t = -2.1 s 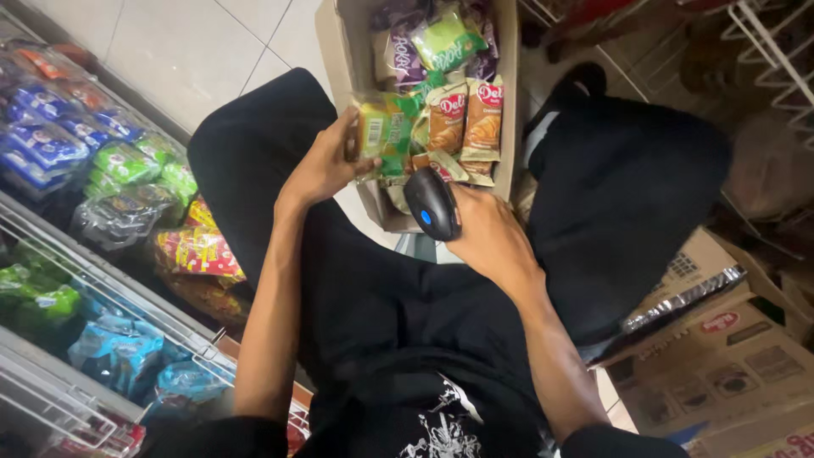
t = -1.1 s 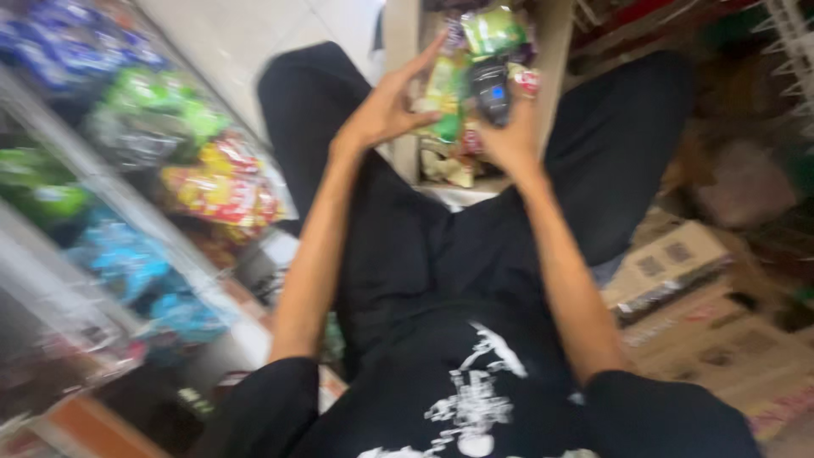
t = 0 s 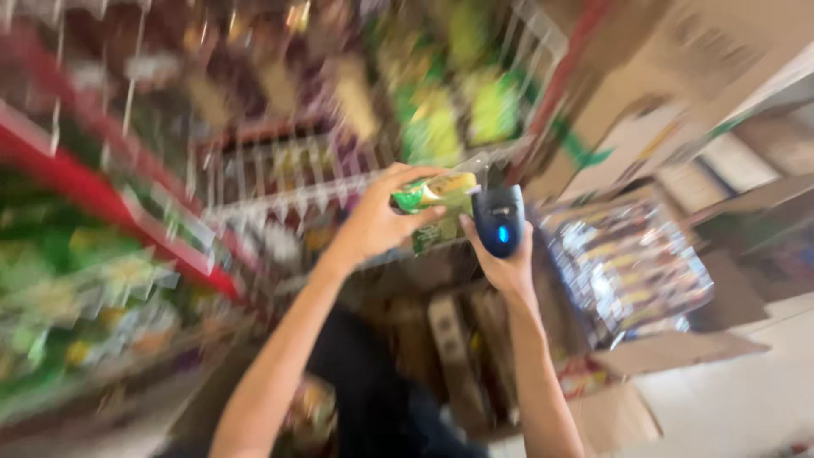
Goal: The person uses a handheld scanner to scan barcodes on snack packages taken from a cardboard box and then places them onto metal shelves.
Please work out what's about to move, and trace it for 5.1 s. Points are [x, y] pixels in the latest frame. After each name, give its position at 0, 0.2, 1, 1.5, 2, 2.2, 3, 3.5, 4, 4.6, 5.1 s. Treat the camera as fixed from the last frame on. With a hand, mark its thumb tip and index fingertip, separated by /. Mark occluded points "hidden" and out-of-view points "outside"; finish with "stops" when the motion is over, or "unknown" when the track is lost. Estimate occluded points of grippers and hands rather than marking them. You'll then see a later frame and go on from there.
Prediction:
black handheld barcode scanner: [499, 219] [541, 135] [503, 150] [325, 370] [252, 405] [244, 409] [273, 383] [257, 407] [247, 436] [254, 388] [258, 377]
green Aoka snack pack: [435, 191] [491, 94] [499, 88] hidden hidden hidden hidden hidden hidden hidden hidden
green Aoka snack pack: [224, 446] [224, 446] [224, 446] [224, 446] [224, 446] [224, 446] [276, 441] [262, 452] outside [244, 447] [241, 434]
left hand: [442, 212]/[443, 171] [486, 105]/[485, 74] [482, 113]/[487, 65] [201, 454]/[187, 455] [284, 444]/[276, 444] [293, 427]/[282, 429] [232, 435]/[231, 430] [238, 447]/[239, 444] [234, 457]/[229, 449] [262, 451]/[209, 448] outside/[219, 436]
right hand: [467, 219]/[485, 212] [518, 136]/[535, 124] [492, 167]/[518, 153] [312, 378]/[317, 372] [244, 424]/[247, 413] [239, 427]/[248, 418] [273, 411]/[280, 397] [253, 435]/[259, 414] [250, 457]/[249, 444] [246, 417]/[247, 408] [254, 406]/[259, 392]

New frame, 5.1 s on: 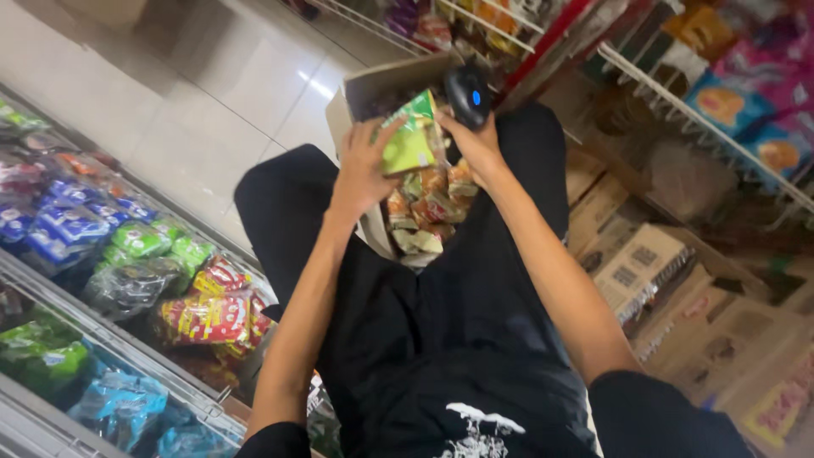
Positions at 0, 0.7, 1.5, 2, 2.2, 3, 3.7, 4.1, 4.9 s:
black handheld barcode scanner: [468, 95] [464, 133] [439, 157] [454, 146] [462, 159] [531, 153] outside outside outside
green Aoka snack pack: [411, 134] [369, 103] [405, 140] [426, 108] [425, 125] [462, 176] outside outside outside
left hand: [401, 182]/[402, 120] [360, 123]/[355, 109] [401, 167]/[398, 133] [422, 140]/[418, 107] [422, 149]/[413, 117] [462, 189]/[463, 137] outside outside unknown
right hand: [438, 118]/[452, 108] [454, 157]/[462, 147] [448, 185]/[447, 165] [457, 173]/[457, 153] [460, 188]/[462, 163] [491, 178]/[528, 149] outside outside outside

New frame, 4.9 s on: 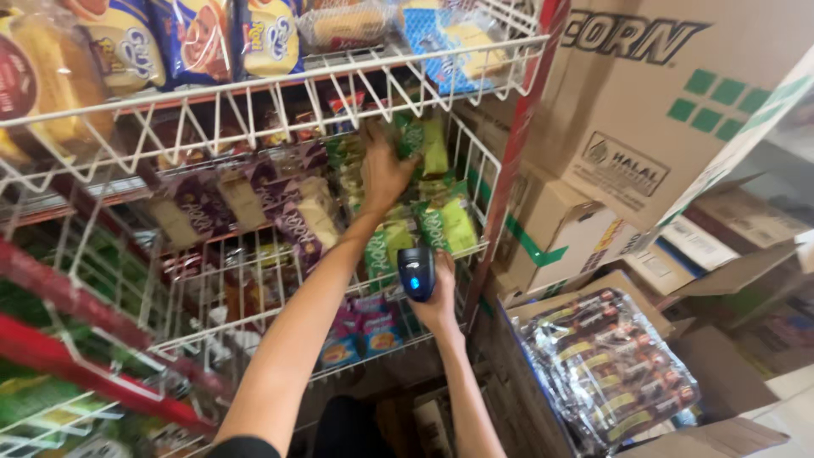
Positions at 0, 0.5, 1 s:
black handheld barcode scanner: [416, 272] [389, 370] outside
left hand: [422, 151]/[370, 112] outside outside
right hand: [409, 288]/[423, 261] [367, 367]/[394, 349] outside

